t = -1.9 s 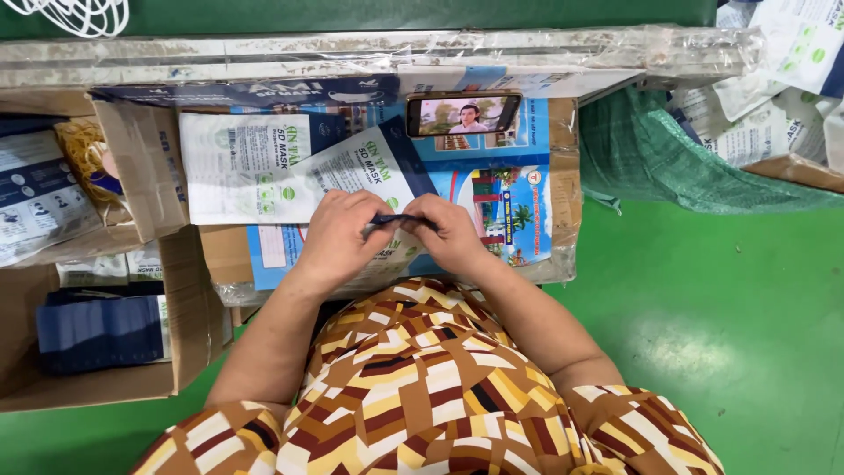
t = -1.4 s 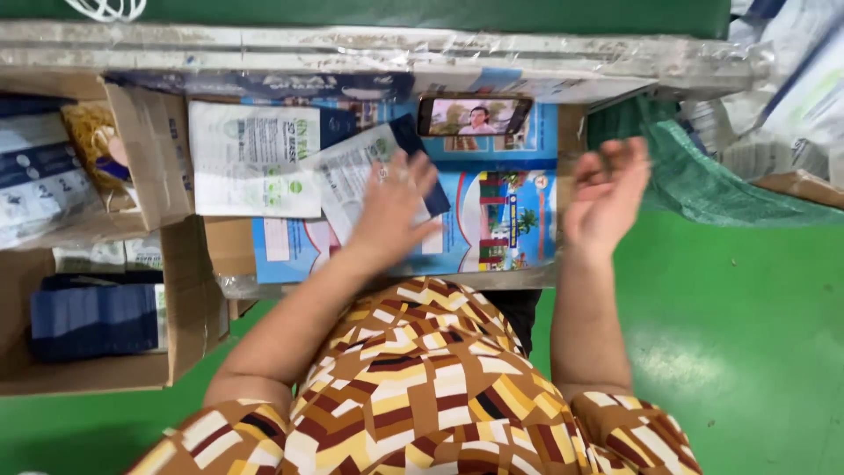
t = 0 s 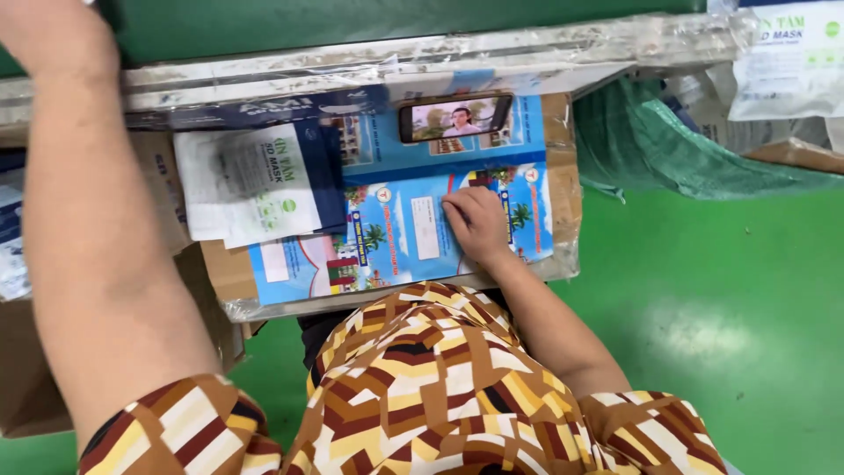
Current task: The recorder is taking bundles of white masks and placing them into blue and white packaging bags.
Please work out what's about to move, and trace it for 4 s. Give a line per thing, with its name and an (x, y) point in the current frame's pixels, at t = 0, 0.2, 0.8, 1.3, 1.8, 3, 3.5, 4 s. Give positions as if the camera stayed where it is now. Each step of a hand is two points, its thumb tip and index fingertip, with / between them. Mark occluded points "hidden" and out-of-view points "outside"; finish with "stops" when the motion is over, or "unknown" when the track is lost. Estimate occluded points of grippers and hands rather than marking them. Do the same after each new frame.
blue and white mask bag: (280, 182) (280, 182) (280, 182) (280, 182) (280, 182) (280, 182) (259, 179) (254, 176)
bundle of white masks: (110, 36) (126, 30) (396, 207) (408, 220) (400, 213) (401, 227) (435, 195) (393, 208)
left hand: outside (90, 19)/outside (383, 236)/(350, 169) (390, 228)/(400, 183) (307, 366)/(311, 334) (392, 232)/(411, 199) (325, 187)/(300, 158) (299, 160)/(286, 166)
right hand: (446, 207)/(447, 200) (447, 206)/(447, 199) (426, 222)/(429, 197) (409, 248)/(415, 199) (420, 224)/(417, 207) (413, 245)/(401, 224) (457, 200)/(456, 202) (427, 233)/(403, 213)

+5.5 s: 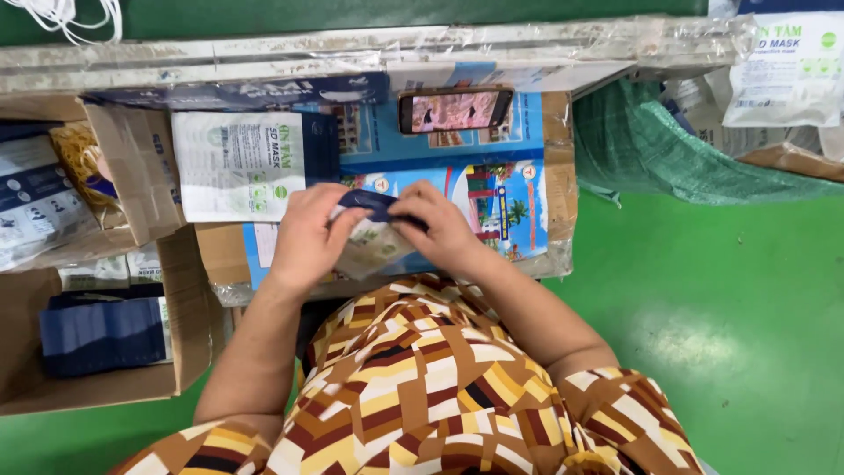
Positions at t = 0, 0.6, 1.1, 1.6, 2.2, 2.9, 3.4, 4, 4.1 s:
blue and white mask bag: (369, 235) (370, 248) (761, 104) stops
bundle of white masks: hidden hidden (197, 6) (307, 112) (404, 207) (413, 202) (409, 212) (447, 179) (418, 186)
left hand: (351, 205)/(345, 200) (360, 223)/(357, 220) (271, 82)/(211, 21) unknown
right hand: (392, 234)/(390, 220) (396, 235)/(408, 228) (523, 175)/(526, 147) (425, 208)/(426, 199) (417, 228)/(422, 190) (417, 230)/(417, 193) (408, 239)/(403, 214) (451, 200)/(449, 172) (443, 207)/(440, 174)

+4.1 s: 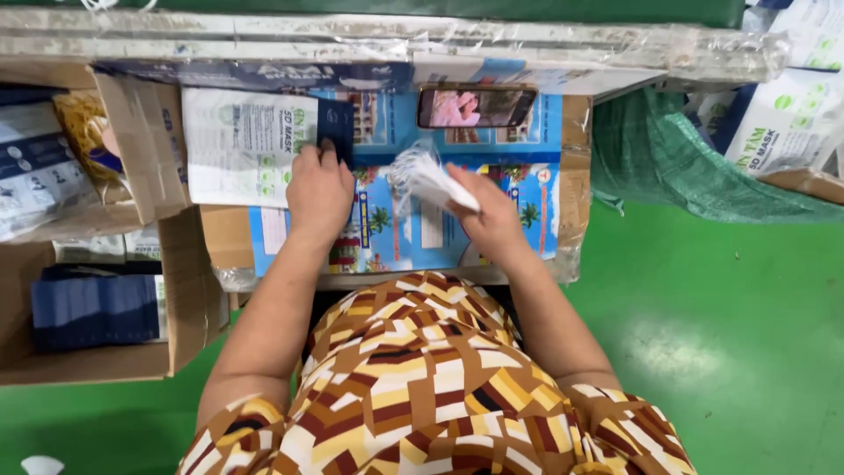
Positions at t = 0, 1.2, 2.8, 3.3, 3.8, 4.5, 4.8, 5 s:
blue and white mask bag: (266, 148) (321, 164) (404, 246) (817, 116) stops
bundle of white masks: (433, 182) (366, 231) hidden hidden hidden hidden hidden hidden
bundle of white masks: hidden hidden hidden outside (341, 86) (420, 206) (417, 193) (421, 215)
left hand: (342, 172)/(329, 145) (367, 211)/(353, 205) (393, 231)/(388, 221) (307, 55)/outside outside (399, 230)/(399, 158) (405, 216)/(412, 166) (410, 217)/(414, 176)
right hand: (455, 205)/(454, 172) (386, 226)/(385, 199) (403, 225)/(400, 217) (654, 162)/(646, 135) (445, 199)/(445, 190) (420, 227)/(440, 173) (405, 226)/(423, 171) (409, 227)/(414, 200)

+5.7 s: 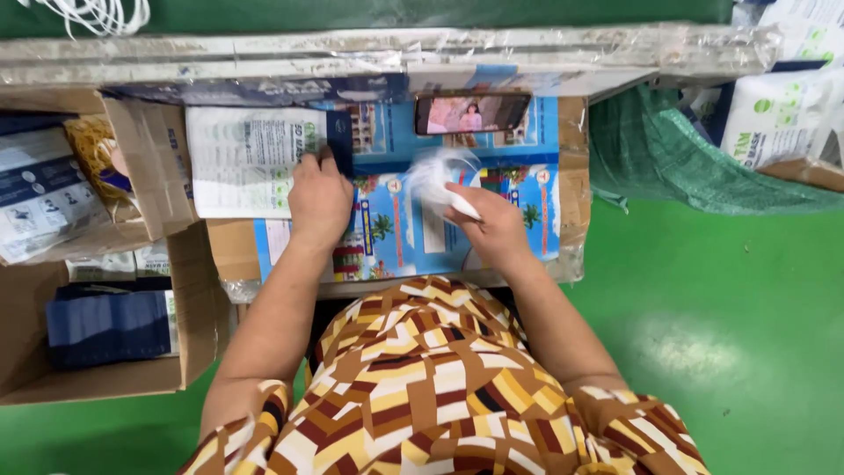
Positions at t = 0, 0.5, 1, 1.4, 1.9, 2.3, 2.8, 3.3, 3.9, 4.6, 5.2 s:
blue and white mask bag: (266, 161) (262, 161) (264, 162) (281, 154) (344, 164) (348, 163) (319, 157) (335, 178) (364, 241) (380, 251) (737, 78)
bundle of white masks: (442, 187) (425, 194) (423, 197) (439, 172) (395, 209) (398, 211) (360, 226) (407, 199) (374, 200) hidden hidden
left hand: (342, 179)/(326, 149) (341, 177)/(324, 148) (336, 160)/(321, 148) (316, 168)/(312, 167) (371, 201)/(367, 186) (368, 192)/(361, 182) (358, 199)/(343, 199) (376, 215)/(367, 217) (337, 186)/(330, 191) (374, 223)/(377, 215) unknown
right hand: (446, 209)/(447, 184) (442, 227)/(426, 194) (435, 231)/(420, 199) (440, 184)/(440, 164) (375, 189)/(369, 190) (377, 198)/(369, 192) (376, 227)/(368, 217) (393, 199)/(401, 185) (392, 224)/(383, 207) (397, 225)/(392, 217) (620, 157)/(619, 137)

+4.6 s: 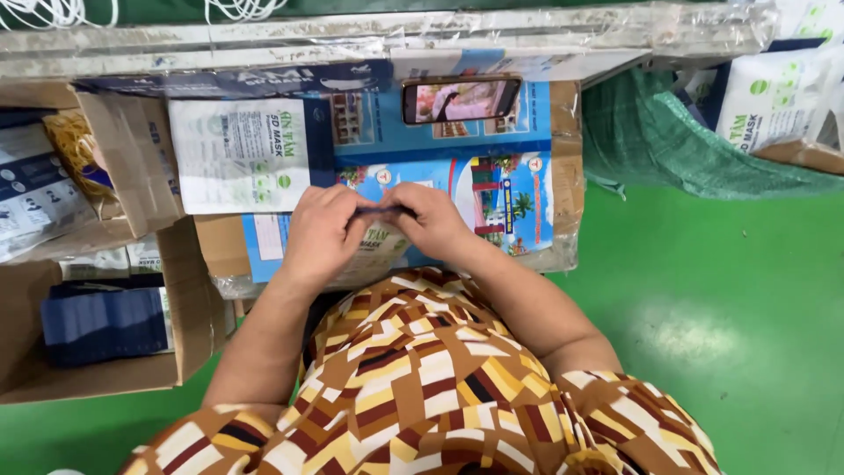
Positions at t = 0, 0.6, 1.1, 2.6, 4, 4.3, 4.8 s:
blue and white mask bag: (372, 243) (734, 58) (734, 58) hidden hidden hidden hidden
blue and white mask bag: (251, 154) (251, 154) (251, 154) (251, 154) (324, 162) (346, 202) (363, 236)
bundle of white masks: (245, 8) (245, 8) outside (411, 232) (407, 186) (392, 196) hidden
right hand: (390, 216)/(386, 209) (615, 142)/(614, 121) (444, 198)/(442, 186) (440, 239)/(427, 223) (387, 189)/(396, 174) (388, 227)/(380, 217) (391, 243)/(379, 231)

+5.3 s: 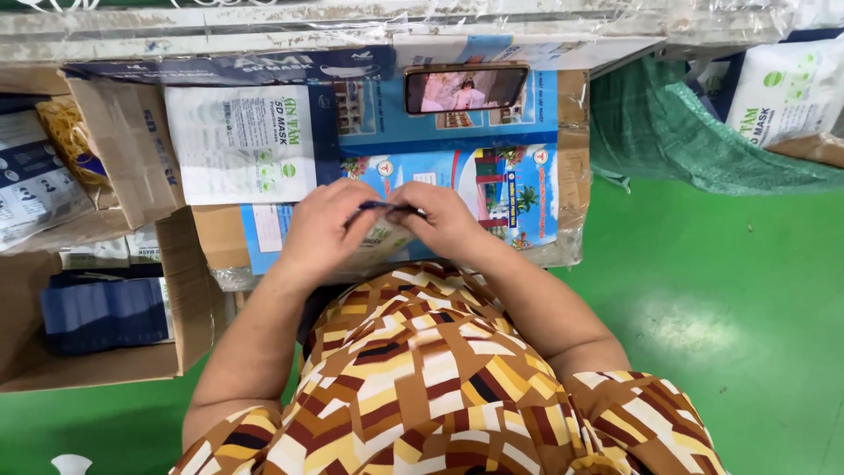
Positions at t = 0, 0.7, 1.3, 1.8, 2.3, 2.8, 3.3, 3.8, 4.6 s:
blue and white mask bag: (380, 235) (445, 108) hidden hidden hidden hidden hidden hidden hidden
blue and white mask bag: (251, 142) (251, 142) (251, 142) (251, 142) (251, 142) (251, 142) (243, 128) (230, 138) (324, 118)
bundle of white masks: hidden hidden hidden (392, 179) (412, 195) (425, 198) (422, 154) (406, 174) (394, 190)
left hand: (378, 208)/(372, 195) (326, 150)/(309, 119) outside (371, 216)/(347, 136) (394, 199)/(406, 161) (346, 167)/(344, 131) (344, 157)/(324, 126) (312, 140)/(302, 123) (376, 174)/(369, 161)
right hand: (393, 215)/(390, 201) (527, 154)/(519, 141) (440, 195)/(434, 179) (418, 198)/(422, 163) (412, 219)/(426, 156) (459, 205)/(442, 190) (457, 188)/(449, 156) (429, 205)/(407, 173) (382, 164)/(378, 165)

